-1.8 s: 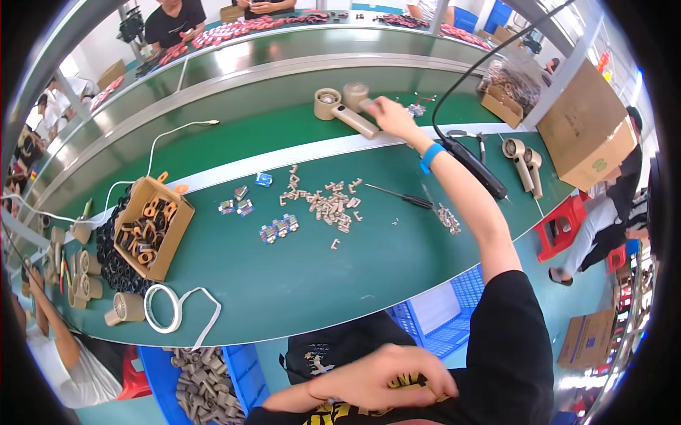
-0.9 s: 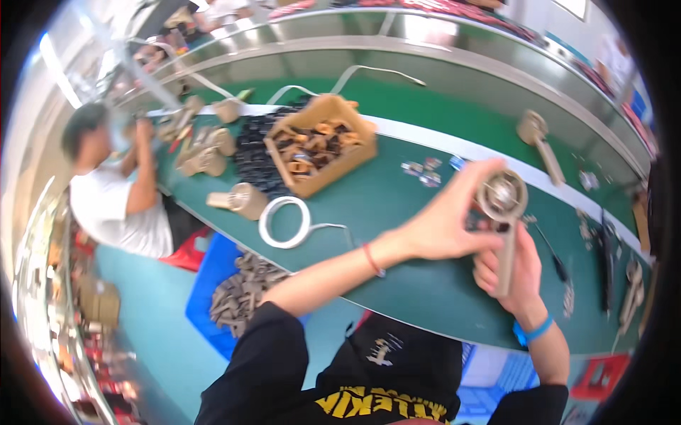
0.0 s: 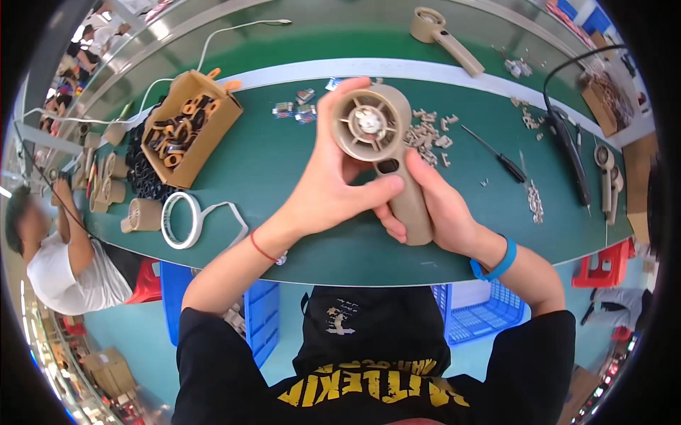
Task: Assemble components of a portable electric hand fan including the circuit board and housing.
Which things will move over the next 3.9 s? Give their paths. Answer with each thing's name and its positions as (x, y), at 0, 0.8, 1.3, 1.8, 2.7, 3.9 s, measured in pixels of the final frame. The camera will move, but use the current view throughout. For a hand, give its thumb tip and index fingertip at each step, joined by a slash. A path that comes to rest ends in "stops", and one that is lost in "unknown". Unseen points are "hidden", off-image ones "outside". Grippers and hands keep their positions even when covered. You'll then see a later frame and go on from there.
beige handheld fan: (388, 164) (392, 167) (394, 168) (393, 168) (368, 155) (357, 345)
black electric screwdriver: (571, 157) (571, 157) (571, 157) (571, 157) (571, 157) (598, 166)
left hand: (397, 182)/(356, 80) (395, 185)/(356, 81) (391, 186)/(356, 83) (389, 187)/(351, 84) (351, 144)/(313, 28) (378, 354)/(376, 351)
right hand: (417, 143)/(378, 183) (418, 149)/(380, 182) (422, 149)/(372, 178) (419, 146)/(372, 177) (396, 210)/(392, 210) (608, 154)/(588, 140)

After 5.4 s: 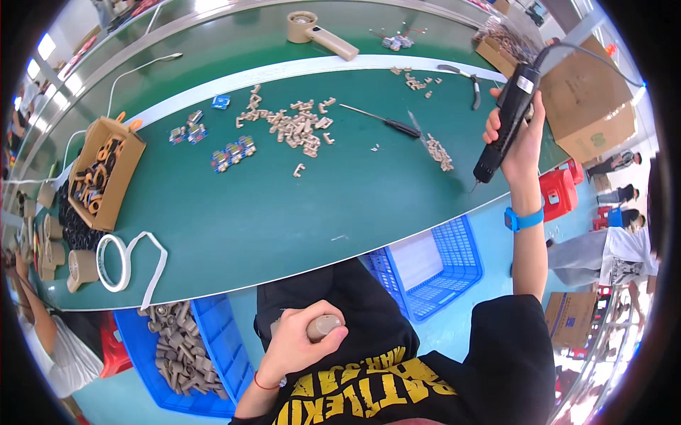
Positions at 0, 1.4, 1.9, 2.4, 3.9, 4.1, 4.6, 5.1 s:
beige handheld fan: (317, 327) (321, 318) (318, 314) (319, 309) (161, 175) stops
beige handheld fan: (81, 269) (81, 269) (81, 269) (81, 269) (81, 269) (81, 269) (55, 325) (121, 275)
black electric screwdriver: (508, 120) (478, 123) stops
left hand: (342, 331)/(339, 326) (349, 317)/(344, 312) (353, 312)/(342, 310) (359, 304)/(347, 303) (177, 226)/(169, 171) (95, 268)/(63, 240) unknown
right hand: (537, 94)/(490, 90) outside outside (478, 409)/(435, 418) (325, 236)/(325, 232) (319, 240)/(319, 235) (327, 240)/(327, 234) (300, 308)/(287, 299)

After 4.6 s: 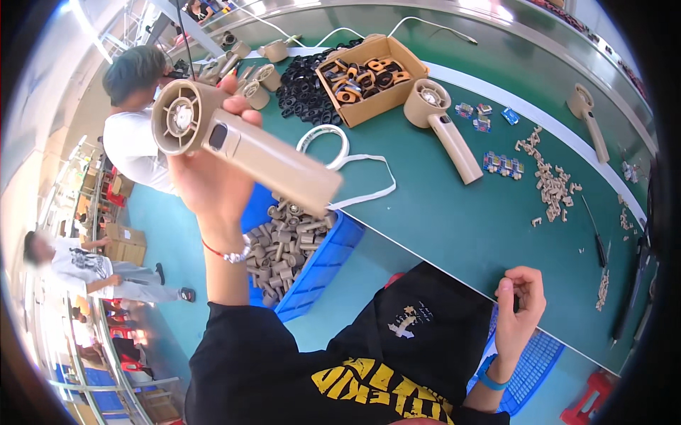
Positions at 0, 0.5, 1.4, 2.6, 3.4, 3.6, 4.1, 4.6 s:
beige handheld fan: (234, 143) (384, 174) (469, 292) (469, 277) (624, 210) (621, 183) (583, 139) (589, 148)
left hand: (162, 125)/(221, 79) (336, 122)/(396, 111) (432, 185)/(491, 242) (459, 190)/(495, 241) (461, 221)/(484, 233) unknown
right hand: (505, 282)/(509, 278) (462, 314)/(461, 301) (450, 306)/(431, 286) (452, 298)/(437, 283) (614, 231)/(610, 224) (613, 202)/(609, 199) (576, 156)/(588, 149) (581, 251)/(580, 238)

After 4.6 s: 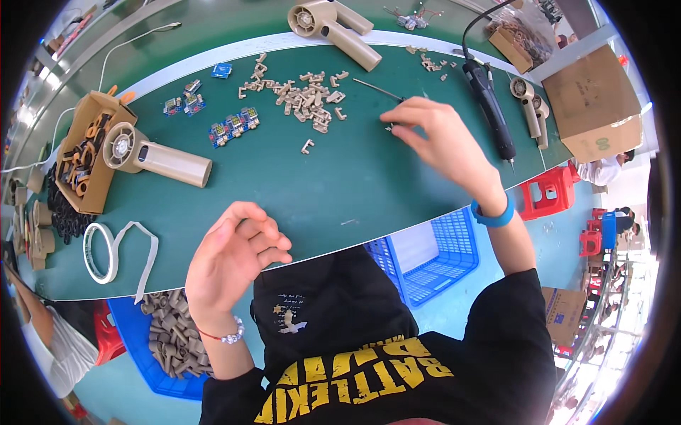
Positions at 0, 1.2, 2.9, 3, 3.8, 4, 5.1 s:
beige handheld fan: (151, 156) (151, 156) (151, 156) (151, 156) (156, 153) (144, 182) (248, 222)
left hand: (219, 219)/(258, 215) (209, 217)/(249, 208) (221, 216)/(256, 205) (223, 216)/(258, 205) (134, 171)/(132, 123) (129, 192)/(112, 147) (257, 233)/(233, 161)
right hand: (400, 128)/(390, 117) (424, 219)/(420, 211) (279, 263)/(273, 265) (279, 225)/(267, 231) (254, 232)/(246, 207) (257, 297)/(244, 287) (266, 193)/(213, 220)

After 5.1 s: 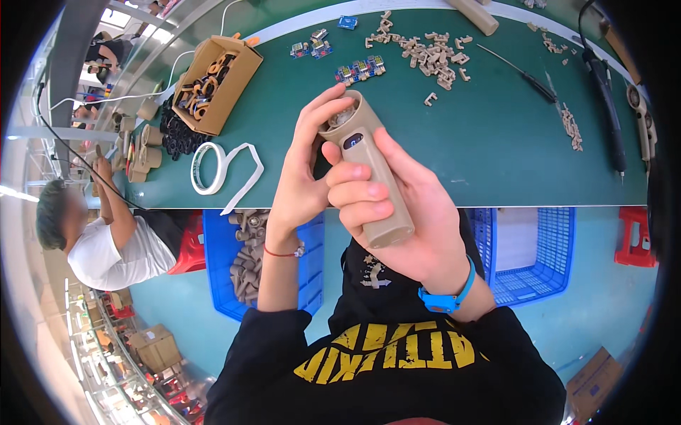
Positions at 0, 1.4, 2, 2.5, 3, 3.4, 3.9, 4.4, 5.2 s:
beige handheld fan: (360, 159) hidden (452, 163) (394, 172) (403, 163) (407, 162) (402, 168) (405, 171) (400, 197)
left hand: (366, 173)/(353, 101) (346, 150)/(314, 98) (345, 156)/(320, 106) (342, 155)/(321, 109) unknown
right hand: (382, 135)/(325, 148) (601, 339)/(578, 357) (463, 168)/(400, 155) (380, 184)/(363, 165) (402, 170)/(363, 148) (405, 171)/(366, 152) (394, 180)/(363, 169) (398, 183)/(365, 170) (393, 217)/(378, 193)

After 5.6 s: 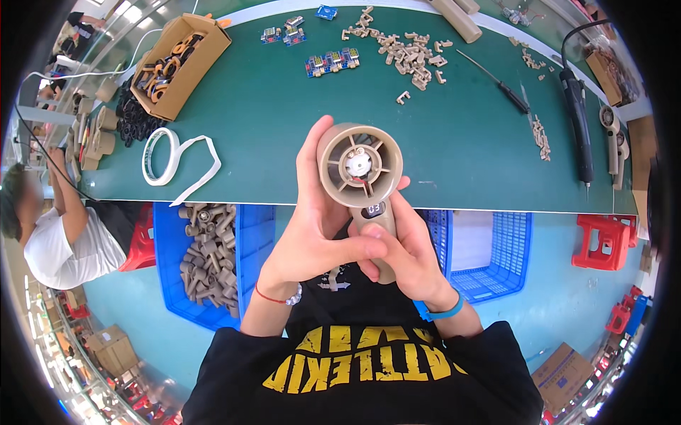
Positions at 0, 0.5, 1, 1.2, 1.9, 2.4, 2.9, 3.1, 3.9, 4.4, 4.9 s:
left hand: (392, 246)/(329, 116) (384, 219)/(329, 110) (357, 198)/(342, 117) (354, 194)/(342, 118) (352, 195)/(347, 122) (353, 194)/(353, 126) stops
right hand: (366, 226)/(352, 197) (365, 215)/(349, 175) (365, 218)/(348, 180) (365, 217)/(347, 182) (367, 216)/(347, 180) (365, 216)/(346, 185) (370, 218)/(348, 187) (363, 214)/(346, 186) (387, 201)/(348, 187) (364, 212)/(347, 190) (395, 196)/(348, 191)

